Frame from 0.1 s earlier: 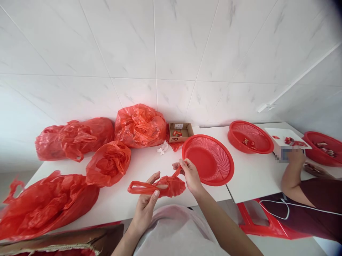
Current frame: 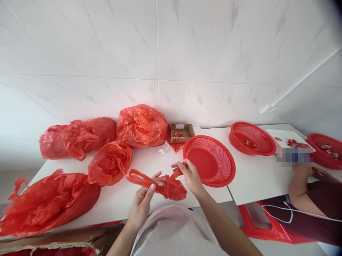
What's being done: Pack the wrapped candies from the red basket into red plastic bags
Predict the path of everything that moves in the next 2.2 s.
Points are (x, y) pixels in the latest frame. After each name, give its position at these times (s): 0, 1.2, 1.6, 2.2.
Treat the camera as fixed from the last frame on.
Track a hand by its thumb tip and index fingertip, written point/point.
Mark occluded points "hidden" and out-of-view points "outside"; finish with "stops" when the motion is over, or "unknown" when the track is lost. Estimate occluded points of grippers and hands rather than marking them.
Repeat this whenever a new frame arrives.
red plastic bag: (171, 188) (156, 177) (155, 195) (156, 194)
left hand: (155, 184)/(163, 187) (155, 186)/(158, 186) (150, 185)/(148, 179) (152, 184)/(156, 181)
right hand: (180, 162)/(181, 169) (168, 183)/(163, 177) (160, 190)/(157, 185) (162, 184)/(157, 187)

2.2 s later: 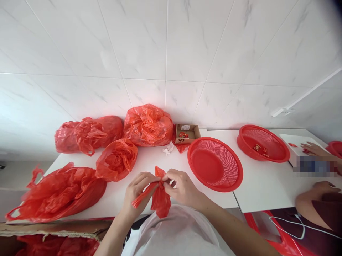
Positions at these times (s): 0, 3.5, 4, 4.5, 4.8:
red plastic bag: hidden hidden (163, 157) (191, 188) (207, 179)
round red plastic basket: (215, 164) (215, 158) (222, 152) (221, 156) (233, 144)
round red plastic basket: (263, 144) (263, 144) (263, 144) (263, 141) (277, 132)
right hand: (165, 184)/(161, 186) (231, 185)/(228, 185) (256, 156)/(266, 156) (257, 149)/(262, 151) (278, 152)/(285, 152)

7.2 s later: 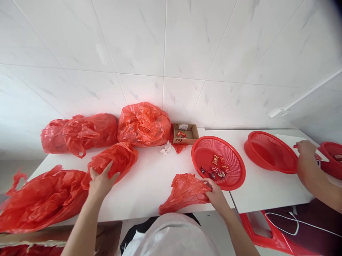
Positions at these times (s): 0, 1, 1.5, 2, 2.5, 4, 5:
red plastic bag: (186, 193) (173, 189) (176, 183) (172, 183) (173, 180) stops
dark wrapped candy: (203, 170) (203, 170) (205, 161) (173, 175) stops
gold and red wrapped candy: (215, 160) (215, 160) (215, 160) (215, 160) (215, 160) (215, 160) (206, 163)
left hand: (118, 169)/(110, 162) (151, 198)/(162, 187) (160, 194)/(163, 175) (164, 189)/(164, 171) (160, 184)/(161, 172) (158, 186)/(152, 178) (161, 184)/(148, 178)
right hand: (205, 191)/(200, 182) (210, 171)/(207, 169) (202, 160)/(203, 160) (176, 181)/(174, 172) (207, 164)/(205, 159) (190, 166)/(187, 165) (213, 164)/(211, 163)

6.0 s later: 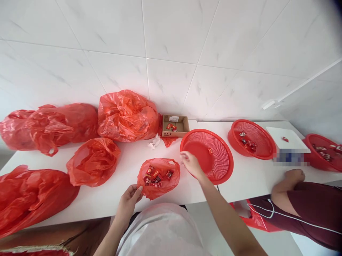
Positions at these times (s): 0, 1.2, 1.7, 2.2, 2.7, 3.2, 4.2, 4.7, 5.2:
red plastic bag: (159, 178) (151, 188) (144, 191) (144, 204) (144, 204) (143, 194) (139, 200) (146, 196) (141, 192)
left hand: (143, 186)/(143, 189) (128, 190)/(128, 189) (102, 201)/(100, 200) (127, 217)/(133, 194) (143, 188)/(146, 198) (137, 201)/(146, 200) (134, 197)/(148, 188) (136, 196)/(150, 194) (140, 193)/(152, 185)
right hand: (181, 156)/(180, 154) (169, 177)/(168, 171) (183, 170)/(183, 164) (172, 190)/(171, 184) (149, 195)/(146, 190) (147, 178)/(140, 170) (148, 189)/(142, 188) (149, 187)/(139, 177) (149, 169)/(148, 160)

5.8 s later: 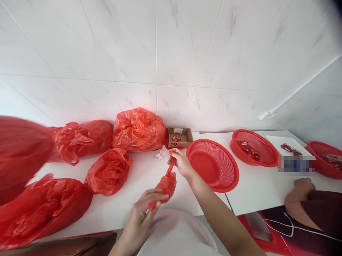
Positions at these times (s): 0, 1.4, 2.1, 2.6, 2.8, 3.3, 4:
red plastic bag: (166, 186) (169, 193) (159, 193) (149, 186) (153, 192) (150, 196) (146, 198)
left hand: (159, 201)/(167, 197) (172, 191)/(175, 187) (157, 181)/(162, 188) (154, 188)/(157, 187) (157, 189)/(157, 190) (150, 184)/(146, 183) (146, 193)/(149, 190)
right hand: (171, 154)/(168, 153) (172, 166)/(171, 167) (172, 165)/(171, 168) (174, 175)/(173, 182) (161, 184)/(156, 179) (157, 191)/(156, 187) (155, 196)/(154, 196)

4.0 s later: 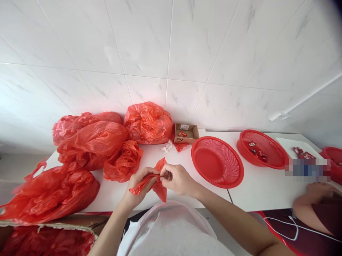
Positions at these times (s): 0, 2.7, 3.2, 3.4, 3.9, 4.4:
round red plastic basket: (262, 149) (262, 149) (262, 149) (262, 149) (250, 138) (233, 130)
right hand: (163, 180)/(162, 181) (182, 198)/(182, 201) (247, 168)/(246, 167) (253, 161)/(255, 156) (249, 147)/(246, 145) (245, 151)/(236, 148)

